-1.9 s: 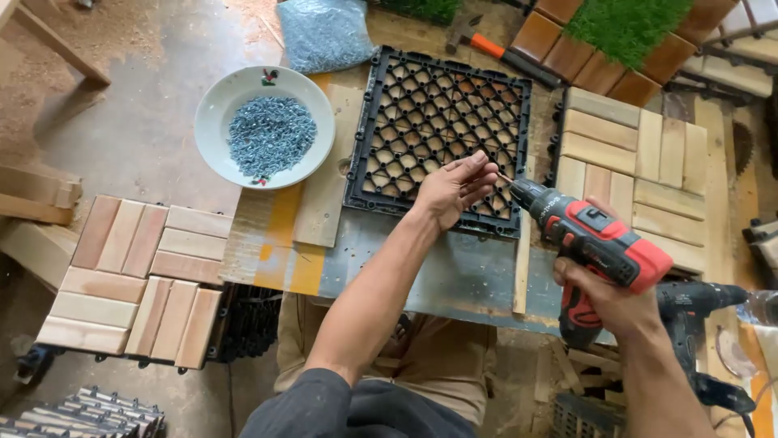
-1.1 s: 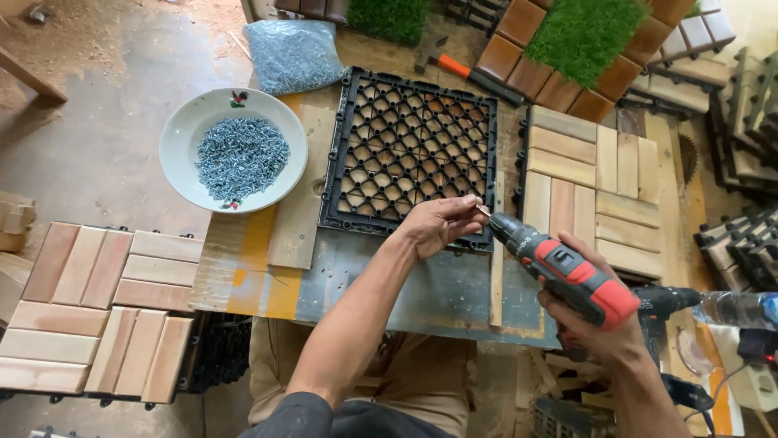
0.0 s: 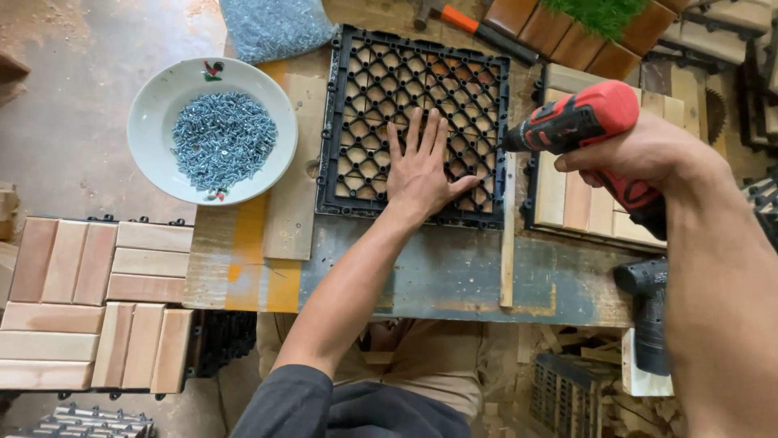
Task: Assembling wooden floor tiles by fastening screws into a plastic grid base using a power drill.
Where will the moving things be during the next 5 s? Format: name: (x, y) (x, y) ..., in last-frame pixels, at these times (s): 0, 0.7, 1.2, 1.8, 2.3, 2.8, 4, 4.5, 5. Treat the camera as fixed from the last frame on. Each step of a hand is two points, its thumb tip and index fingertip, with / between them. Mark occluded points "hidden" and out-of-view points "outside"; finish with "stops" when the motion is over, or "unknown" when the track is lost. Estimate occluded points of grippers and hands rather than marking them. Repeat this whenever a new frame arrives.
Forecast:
red and black cordless drill: (583, 124) (599, 145) (582, 188) (567, 213) (576, 242) (580, 250) (623, 183) (593, 149) (579, 145)
small metal screw: hidden hidden hidden hidden hidden (468, 155) (499, 169) hidden hidden
left hand: (481, 179)/(444, 116) (456, 159)/(417, 105) (446, 205)/(409, 148) (234, 126)/(232, 130) (388, 129)/(389, 136) (462, 145)/(464, 159) (487, 192)/(453, 124) (486, 192)/(452, 126) (412, 140)/(400, 115)
right hand: (565, 168)/(560, 156) (573, 188)/(570, 148) (550, 214)/(584, 144) (532, 232)/(537, 209) (536, 257)/(535, 237) (519, 269)/(530, 266) (586, 217)/(594, 210) (564, 190)/(583, 198) (573, 192)/(567, 172)

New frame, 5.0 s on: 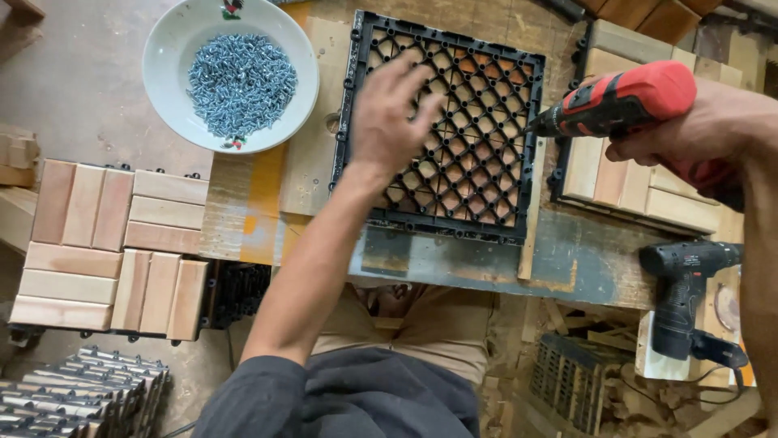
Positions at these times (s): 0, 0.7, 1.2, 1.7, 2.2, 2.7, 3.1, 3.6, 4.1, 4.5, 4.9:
red and black cordless drill: (626, 107) (695, 133) (624, 208) (624, 221) (660, 111) (661, 89) (651, 48) (617, 74) (636, 78) (648, 73) (644, 77)
small metal screw: hidden hidden (496, 105) (514, 131) (537, 103) (537, 96) hidden hidden hidden hidden hidden
left hand: (442, 95)/(431, 66) (252, 63)/(258, 57) (481, 97)/(491, 100) (509, 121)/(516, 131) (515, 140)/(477, 69) (516, 138)/(478, 69) (514, 141)/(476, 70) (366, 46)/(348, 25) (259, 70)/(260, 66) (252, 65)/(252, 57) (383, 58)/(379, 40)
right hand: (614, 159)/(608, 138) (642, 176)/(674, 102) (609, 217)/(600, 207) (586, 241)/(627, 181) (623, 115)/(630, 114) (616, 100)/(623, 88) (597, 80)/(611, 87) (580, 118)/(595, 107) (587, 110)/(588, 84) (596, 101)/(612, 74) (597, 109)/(597, 76)

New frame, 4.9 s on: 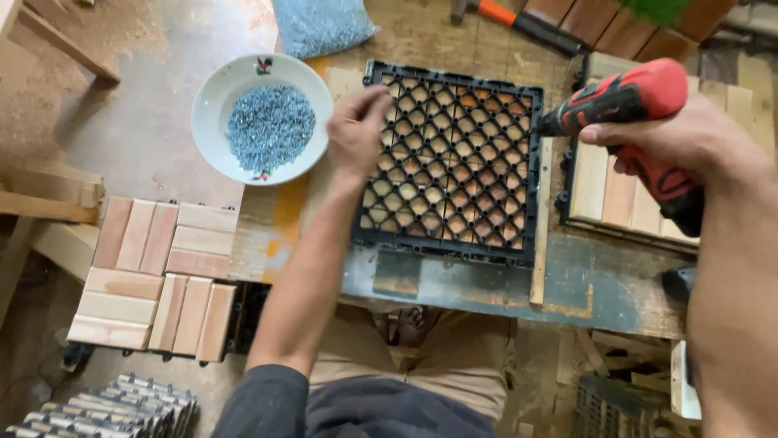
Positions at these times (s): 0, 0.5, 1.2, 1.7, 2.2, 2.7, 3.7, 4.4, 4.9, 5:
red and black cordless drill: (622, 102) (633, 161) (638, 184) (666, 134) (628, 78) (602, 66) (593, 144) (589, 180) (571, 209) (568, 210)
small metal screw: hidden (506, 111) (511, 116) (539, 107) hidden hidden hidden hidden hidden hidden
small metal screw: hidden hidden hidden hidden hidden hidden hidden (461, 118) (463, 136) (467, 138)
left hand: (388, 101)/(384, 86) (501, 100)/(506, 103) (501, 114)/(514, 118) (510, 110)/(493, 101) (518, 147)/(478, 89) (517, 149)/(477, 89) (285, 103)/(286, 98) (448, 120)/(459, 120) (455, 130)/(466, 140) (459, 131)/(471, 142)
right hand: (581, 134)/(580, 104) (599, 171)/(616, 157) (601, 196)/(612, 193) (624, 153)/(641, 135) (585, 101)/(597, 88) (566, 100)/(580, 95) (552, 167)/(561, 155) (556, 194)/(562, 180) (542, 241)/(559, 163) (542, 243)/(556, 165)

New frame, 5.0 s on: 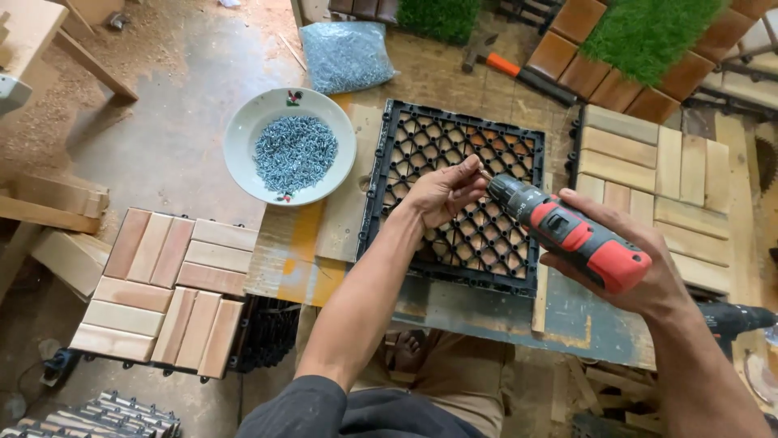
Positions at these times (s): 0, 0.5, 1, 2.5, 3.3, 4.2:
red and black cordless drill: (576, 236) (585, 113) (567, 94) (568, 103) (563, 161) (581, 200)
small metal screw: (480, 168) (483, 121) (473, 119) hidden hidden hidden
small metal screw: hidden hidden hidden hidden (452, 133) (475, 141)
left hand: (473, 161)/(483, 172) (487, 169)/(443, 120) (488, 168)/(444, 117) (472, 148)/(454, 125) (447, 130)/(446, 119) (467, 141)/(470, 131)
right hand: (552, 265)/(565, 195) (548, 129)/(560, 118) (530, 112)/(542, 100) (535, 117)/(552, 108) (532, 175)/(544, 163) (552, 237)/(574, 162)

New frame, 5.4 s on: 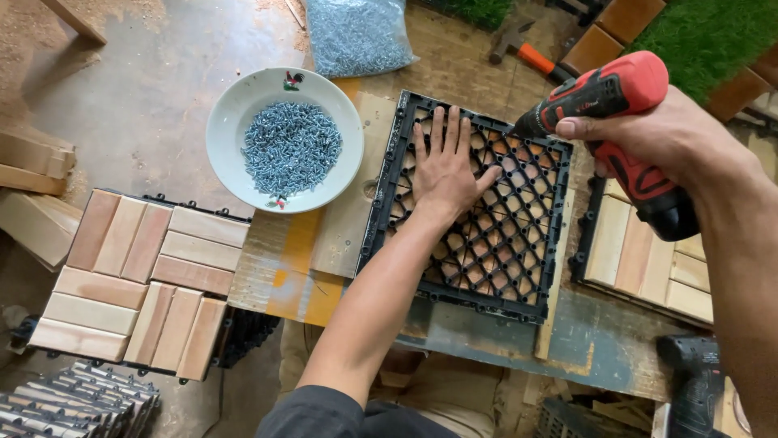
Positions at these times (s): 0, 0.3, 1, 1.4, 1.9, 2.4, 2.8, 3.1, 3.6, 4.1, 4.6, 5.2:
red and black cordless drill: (604, 97) (589, 96) (617, 175) (618, 232) (603, 246) (586, 268) (624, 185) (592, 118) (556, 83) (542, 80) (552, 82) (554, 67)
small metal screw: hidden hidden hidden hidden (450, 162) (461, 171) (486, 151) hidden hidden hidden hidden hidden
left hand: (502, 169)/(465, 115) (503, 171)/(466, 114) (325, 143)/(318, 136) (334, 134)/(327, 123) (441, 156)/(451, 156) (449, 160)/(462, 168) (472, 148)/(460, 145) (488, 176)/(446, 115) stops
right hand: (556, 128)/(568, 111) (550, 136)/(565, 125) (572, 199)/(587, 175) (577, 248)/(592, 226) (564, 266)/(571, 244) (544, 305)/(570, 216) (575, 212)/(595, 170) (546, 135)/(562, 114) (513, 122)/(532, 119) (513, 129)/(526, 120) (522, 127)/(532, 124) (521, 117)/(534, 102)

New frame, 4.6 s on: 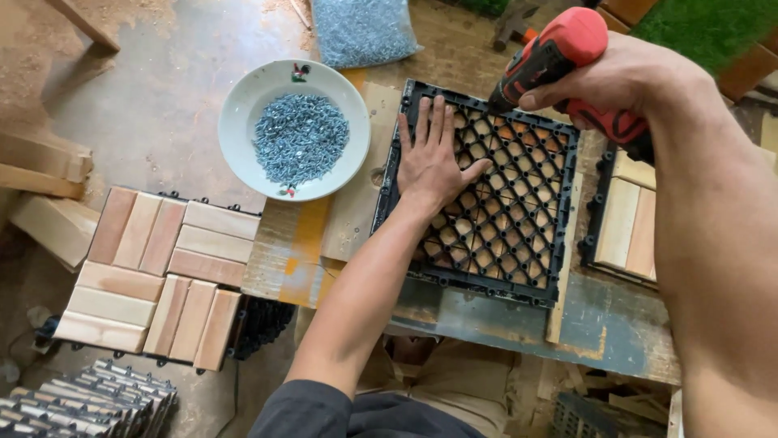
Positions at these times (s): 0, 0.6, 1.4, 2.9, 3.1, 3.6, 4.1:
red and black cordless drill: (556, 60) (557, 45) (592, 102) (550, 223) (554, 229) (573, 209) (584, 218)
small metal screw: hidden hidden hidden (431, 137) (441, 153) (447, 135) (453, 146)
left hand: (491, 163)/(449, 103) (489, 163)/(448, 103) (479, 153)/(461, 115) (423, 128)/(432, 141) (436, 141)/(440, 152) (437, 135)/(448, 139) (443, 142)/(453, 146)
right hand: (526, 106)/(536, 104) (525, 97)/(538, 82) (548, 145)/(546, 113) (522, 249)/(526, 213) (522, 261)/(544, 181) (531, 234)/(562, 160) (548, 246)/(572, 168)

